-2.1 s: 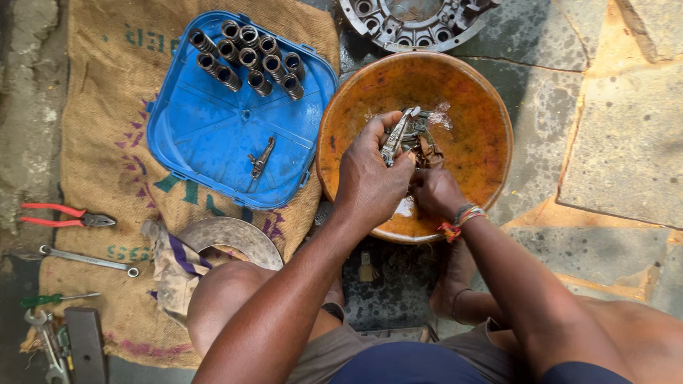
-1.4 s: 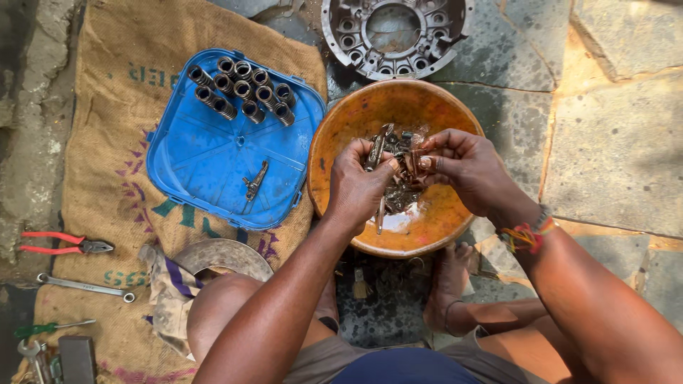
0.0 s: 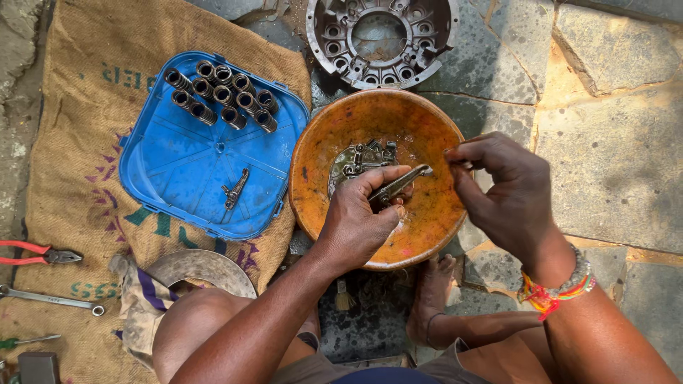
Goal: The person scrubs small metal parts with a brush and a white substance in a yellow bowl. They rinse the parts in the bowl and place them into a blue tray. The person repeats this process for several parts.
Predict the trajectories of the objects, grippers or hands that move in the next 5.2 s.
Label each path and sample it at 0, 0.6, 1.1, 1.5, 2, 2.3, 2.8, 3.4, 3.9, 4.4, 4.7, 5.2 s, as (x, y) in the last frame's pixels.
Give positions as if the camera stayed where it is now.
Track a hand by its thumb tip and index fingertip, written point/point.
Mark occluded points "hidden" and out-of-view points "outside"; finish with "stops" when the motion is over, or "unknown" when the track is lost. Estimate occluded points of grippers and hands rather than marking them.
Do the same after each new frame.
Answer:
metal clutch release lever: (398, 186) (399, 172) (395, 196) (399, 201) (398, 204) (390, 199) (411, 190) (402, 182) (398, 183) (391, 189) (399, 175) (400, 179)
small brown sandpaper scrap: (452, 158) (440, 161) (424, 174) (417, 179) (405, 178) (397, 189) (425, 166) (417, 179) (409, 181) (411, 167) (420, 178) hidden
left hand: (396, 210)/(408, 171) (392, 185)/(397, 160) (405, 194)/(406, 161) (406, 203)/(403, 163) (395, 192)/(401, 161) (383, 184)/(393, 156) (413, 216)/(416, 164) (404, 209)/(408, 164) (395, 207)/(395, 168) (386, 207)/(391, 171) (397, 204)/(397, 152) (400, 206)/(403, 157)
right hand: (456, 166)/(454, 154) (439, 172)/(439, 165) (431, 174)/(424, 163) (428, 181)/(422, 172) (407, 186)/(407, 178) (404, 191)/(400, 182) (434, 172)/(432, 163) (424, 182)/(422, 172) (413, 187)/(406, 176) (416, 186)/(405, 175) (426, 183)/(420, 171) (417, 175)/(411, 166)

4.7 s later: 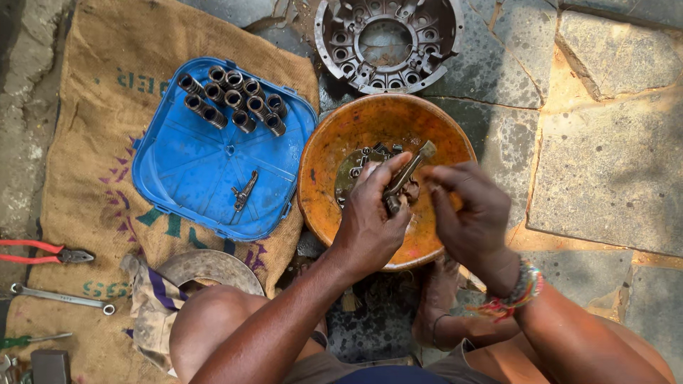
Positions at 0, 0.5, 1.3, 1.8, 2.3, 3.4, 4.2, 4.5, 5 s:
metal clutch release lever: (406, 176) (406, 180) (403, 181) (401, 190) (401, 185) (401, 183) (400, 191) (400, 191) (412, 185)
left hand: (403, 205)/(404, 153) (405, 207)/(409, 159) (397, 208)/(411, 161) (397, 215)/(410, 168) (401, 212)/(411, 168) (398, 215)/(411, 171) (389, 182)/(412, 179) (392, 179)/(415, 192) (402, 184)/(415, 177)
right hand: (432, 185)/(427, 172) (423, 176)/(418, 167) (416, 191)/(405, 182) (423, 189)/(415, 178) (417, 193)/(408, 184) (419, 194)/(412, 184) (419, 191)/(411, 178) (418, 191)/(412, 179) (418, 194)/(414, 184)

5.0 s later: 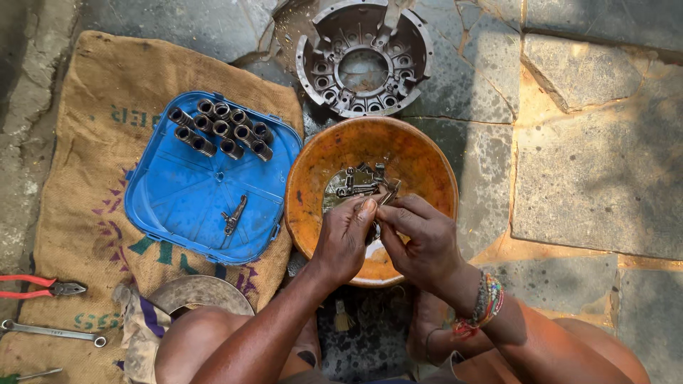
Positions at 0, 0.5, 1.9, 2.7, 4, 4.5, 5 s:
metal clutch release lever: (382, 202) (378, 205) (372, 208) (376, 208) (357, 190) (346, 204) (351, 207)
small brown sandpaper scrap: hidden hidden (392, 194) (369, 222) (396, 201) (392, 203) (389, 201)
left hand: (371, 201)/(386, 194) (370, 202)/(388, 206) (357, 197)/(387, 208) (359, 189)/(387, 201) (370, 203)/(367, 181) (379, 206)/(377, 205) (383, 214)/(382, 198)
right hand: (388, 210)/(383, 200) (383, 215)/(378, 204) (395, 214)/(390, 203) (381, 222)/(373, 212) (400, 206)/(398, 195) (402, 206)/(399, 189) (402, 206)/(395, 197)

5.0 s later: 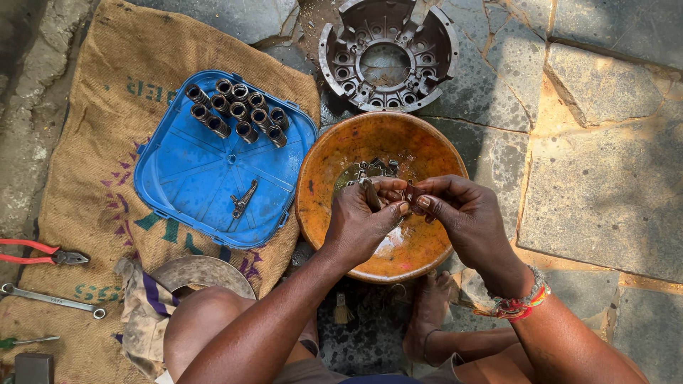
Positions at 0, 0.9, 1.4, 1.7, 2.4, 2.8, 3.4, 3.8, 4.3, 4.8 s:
metal clutch release lever: (372, 196) (376, 199) (376, 196) (375, 188) (379, 189) (379, 188) (380, 187) (379, 177) (382, 183) (380, 177)
small brown sandpaper scrap: (411, 194) (410, 198) (408, 197) (414, 195) (409, 181) (410, 179) (410, 186) (407, 194) (418, 176) (410, 184)
left hand: (404, 206)/(405, 190) (404, 211)/(403, 198) (405, 208)/(401, 198) (387, 186)/(387, 178) (398, 193)/(401, 181) (397, 192)/(397, 179) (395, 189)/(395, 176) (389, 183)/(386, 167) (397, 190)/(394, 176) (389, 182)/(385, 166)
right hand: (425, 200)/(418, 190) (418, 200)/(415, 190) (416, 198)/(410, 193) (422, 195)/(415, 189) (416, 179)/(417, 178) (415, 182)/(416, 183) (416, 184)/(419, 186) (410, 199)/(415, 199) (421, 182)/(429, 185) (415, 192)/(419, 194)

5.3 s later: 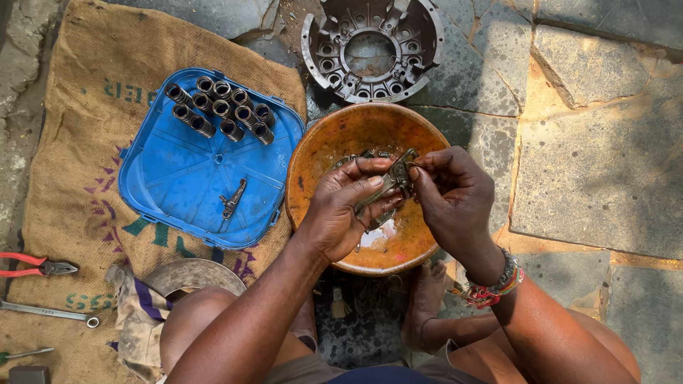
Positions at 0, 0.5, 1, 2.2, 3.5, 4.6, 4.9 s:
metal clutch release lever: (388, 180) (394, 192) (388, 177) (384, 192) (382, 191) (381, 192) (387, 195)
small brown sandpaper scrap: (411, 164) (410, 162) (409, 173) (399, 172) (394, 173) (393, 169) (397, 155)
left hand: (376, 177)/(385, 164) (397, 196)/(403, 175) (387, 184)/(391, 160) (394, 193)/(396, 173) (391, 199)/(390, 180) (405, 206)/(391, 182) (407, 212)/(392, 182)
right hand: (413, 171)/(419, 169) (410, 165)/(417, 166) (415, 176)/(420, 170) (404, 168)/(402, 166) (399, 167)/(394, 164) (403, 171)/(400, 166) (400, 161)/(397, 168)

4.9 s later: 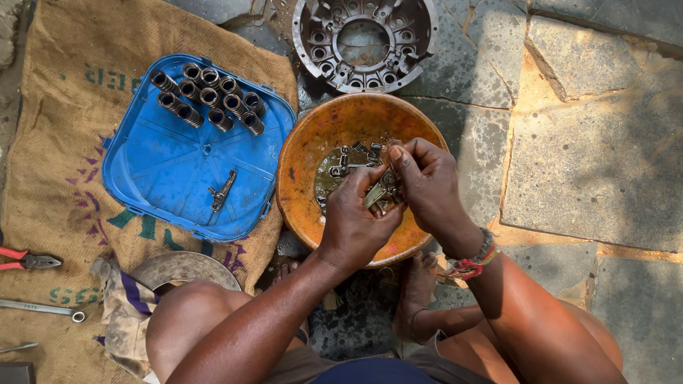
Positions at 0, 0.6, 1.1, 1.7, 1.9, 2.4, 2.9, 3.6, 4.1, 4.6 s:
metal clutch release lever: (381, 189) (379, 188) (378, 183) (382, 187) (387, 181) (381, 182) (384, 187) (382, 183) (392, 183) (397, 174)
small brown sandpaper scrap: (392, 148) (387, 150) (393, 169) (397, 150) (413, 159) (397, 163) (398, 154) (397, 151) (407, 154) (417, 147)
left hand: (401, 206)/(387, 176) (403, 206)/(388, 172) (397, 204)/(384, 176) (403, 206)/(389, 179) (403, 205)/(389, 174) (399, 201)/(389, 171) (403, 206)/(393, 169) (403, 200)/(390, 168) (414, 200)/(399, 169) (408, 200)/(398, 159)
right hand: (395, 155)/(391, 162) (391, 153)/(390, 163) (400, 166)/(394, 166) (403, 154)/(396, 165) (421, 156)/(401, 157) (402, 161)/(400, 164) (398, 157)/(397, 163) (399, 152)/(395, 162) (408, 153)/(405, 164) (424, 147)/(408, 157)

